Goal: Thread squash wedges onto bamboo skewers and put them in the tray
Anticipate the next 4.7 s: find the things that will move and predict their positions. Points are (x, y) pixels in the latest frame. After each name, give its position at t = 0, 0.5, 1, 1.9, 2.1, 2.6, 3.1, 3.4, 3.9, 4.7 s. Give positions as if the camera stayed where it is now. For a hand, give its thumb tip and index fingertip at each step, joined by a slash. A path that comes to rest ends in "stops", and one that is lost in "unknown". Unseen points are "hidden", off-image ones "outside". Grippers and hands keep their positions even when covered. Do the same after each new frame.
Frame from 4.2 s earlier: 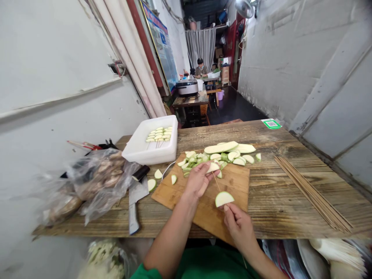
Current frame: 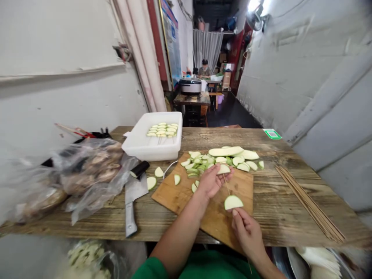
bamboo skewer with squash: (233, 203) (235, 205) (235, 204) (236, 205) (236, 205) (237, 205) (237, 204) (236, 202) (234, 197) (249, 188)
squash wedge: (224, 169) (224, 168) (224, 170) (225, 170) (227, 170) (228, 171) (229, 171) (229, 172) (230, 174) (249, 176)
left hand: (222, 164)/(226, 165) (222, 164)/(226, 164) (222, 165)/(225, 165) (222, 164)/(226, 165) (223, 165)/(228, 166) (224, 166)/(229, 167) (225, 167)/(231, 168) (225, 166)/(231, 168) (228, 168)/(230, 170) (219, 166)/(220, 161)
right hand: (233, 212)/(227, 214) (235, 212)/(231, 220) (234, 213)/(234, 226) (235, 214)/(232, 224) (235, 213)/(234, 227) (236, 214)/(232, 223) (235, 213)/(231, 219) (234, 212)/(230, 216) (233, 207)/(231, 215) (246, 195)/(240, 194)

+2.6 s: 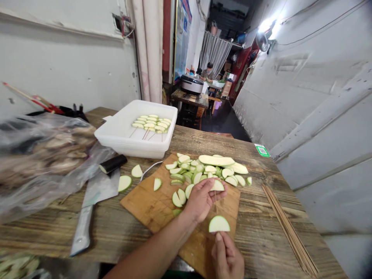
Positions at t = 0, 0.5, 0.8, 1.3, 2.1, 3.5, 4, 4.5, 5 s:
bamboo skewer with squash: (219, 225) (219, 223) (219, 222) (218, 215) (236, 208) stops
squash wedge: (217, 186) (218, 187) (218, 187) (219, 189) (237, 194) stops
left hand: (214, 180)/(219, 181) (215, 181)/(221, 183) (216, 181)/(221, 183) (218, 183)/(219, 185) (209, 178)/(210, 172) (205, 184)/(204, 183) (204, 185)/(205, 182) stops
right hand: (217, 237)/(211, 246) (217, 235)/(211, 241) (216, 234)/(210, 238) (216, 228)/(211, 236) (232, 215)/(225, 212) (235, 219)/(226, 215) stops

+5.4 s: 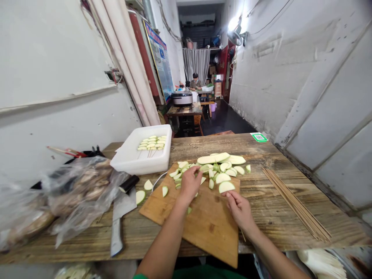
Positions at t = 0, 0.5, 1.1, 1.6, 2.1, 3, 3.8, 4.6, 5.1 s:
bamboo skewer with squash: (227, 188) (216, 188) (219, 188) (219, 189) (219, 189) (217, 189) (217, 189) (218, 188) (213, 191)
squash wedge: (223, 178) (209, 181) (212, 182) (212, 182) (212, 182) (211, 182) (211, 182) (212, 181) (208, 182)
left hand: (203, 172)/(204, 170) (195, 162)/(196, 161) (193, 163)/(194, 162) (194, 163)/(194, 163) (195, 162)/(195, 162) stops
right hand: (227, 194)/(222, 197) (219, 193)/(216, 199) (222, 193)/(217, 198) (222, 193)/(218, 199) (222, 193)/(219, 200) (220, 194)/(220, 202) (220, 194)/(220, 202) (220, 193)/(219, 201) (215, 196)/(212, 202)

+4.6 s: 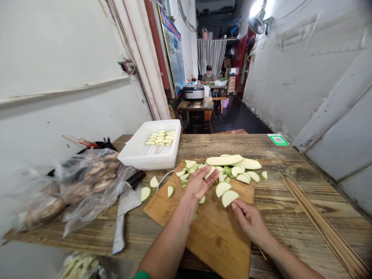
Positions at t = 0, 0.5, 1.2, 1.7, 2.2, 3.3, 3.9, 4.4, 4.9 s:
bamboo skewer with squash: (230, 198) (224, 200) (220, 203) (220, 203) (220, 203) (222, 200) (221, 200) (221, 202) (219, 207)
squash wedge: (223, 189) (218, 190) (216, 191) (216, 191) (217, 191) (219, 188) (217, 188) (218, 190) (214, 195)
squash wedge: (210, 172) (209, 171) (211, 171) (212, 172) (213, 173) (219, 176) (217, 176) (217, 177) (200, 165)
left hand: (210, 168)/(208, 168) (207, 166)/(207, 166) (208, 167)/(208, 169) (210, 168)/(210, 169) (211, 168)/(211, 170) (218, 172)/(218, 172) (216, 173)/(217, 172) (217, 173)/(217, 172) (197, 163)/(198, 163)
right hand: (232, 205)/(230, 212) (225, 207)/(222, 213) (221, 211)/(218, 218) (221, 211)/(218, 218) (221, 211)/(219, 220) (223, 207)/(217, 210) (222, 209)/(218, 216) (222, 210)/(218, 216) (220, 217)/(217, 223)

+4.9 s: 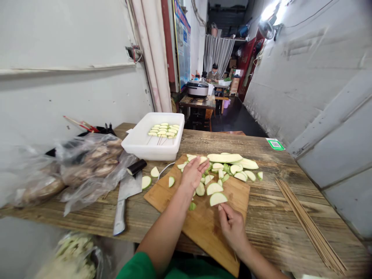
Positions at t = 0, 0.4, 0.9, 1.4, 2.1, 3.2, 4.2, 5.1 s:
bamboo skewer with squash: (218, 199) (218, 200) (218, 199) (218, 199) (220, 197) (222, 194) (256, 190) (244, 191)
squash wedge: (214, 188) (214, 188) (214, 188) (214, 187) (216, 187) (220, 183) (257, 178) (243, 179)
squash wedge: (203, 160) (207, 163) (207, 163) (209, 164) (213, 166) (220, 173) (258, 169) (242, 170)
left hand: (201, 157)/(201, 157) (205, 160)/(206, 159) (205, 160)/(207, 159) (208, 161)/(209, 160) (212, 163)/(212, 163) (221, 168)/(221, 169) (220, 171)/(219, 164) (221, 167)/(219, 158)
right hand: (219, 208)/(215, 214) (218, 208)/(215, 214) (219, 207)/(217, 217) (219, 207)/(217, 215) (220, 205)/(217, 212) (222, 202)/(216, 204) (252, 196)/(244, 194) (243, 197)/(235, 196)

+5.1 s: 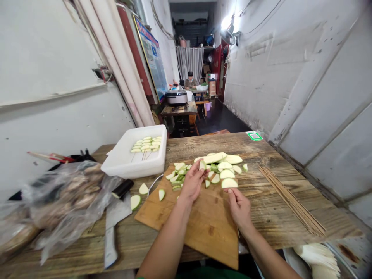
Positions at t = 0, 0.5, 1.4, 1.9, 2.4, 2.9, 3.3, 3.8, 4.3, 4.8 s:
bamboo skewer with squash: (230, 184) (216, 194) (213, 195) (213, 196) (213, 195) (214, 195) (214, 194) (214, 193) (214, 194) (218, 188)
squash wedge: (227, 174) (211, 185) (208, 186) (208, 187) (208, 187) (209, 186) (209, 185) (210, 185) (210, 185) (215, 179)
squash wedge: (225, 166) (205, 176) (202, 179) (202, 179) (203, 178) (204, 178) (205, 177) (205, 176) (206, 177) (210, 171)
squash wedge: (202, 165) (196, 166) (195, 167) (196, 167) (198, 167) (200, 169) (202, 169) (203, 169) (203, 168) (207, 165)
left hand: (205, 168)/(202, 159) (198, 166)/(193, 164) (192, 165)/(191, 166) (193, 165)/(192, 166) (195, 165)/(193, 166) (199, 167)/(197, 167) (201, 167)/(199, 167) (202, 168)/(200, 167) (202, 168)/(200, 168) (212, 173)/(213, 172)
right hand: (230, 191)/(224, 192) (219, 200)/(214, 204) (216, 201)/(213, 207) (216, 202)/(213, 207) (216, 201)/(212, 206) (216, 201)/(213, 206) (217, 201)/(213, 206) (217, 201)/(213, 204) (217, 201)/(213, 205) (220, 195)/(216, 201)

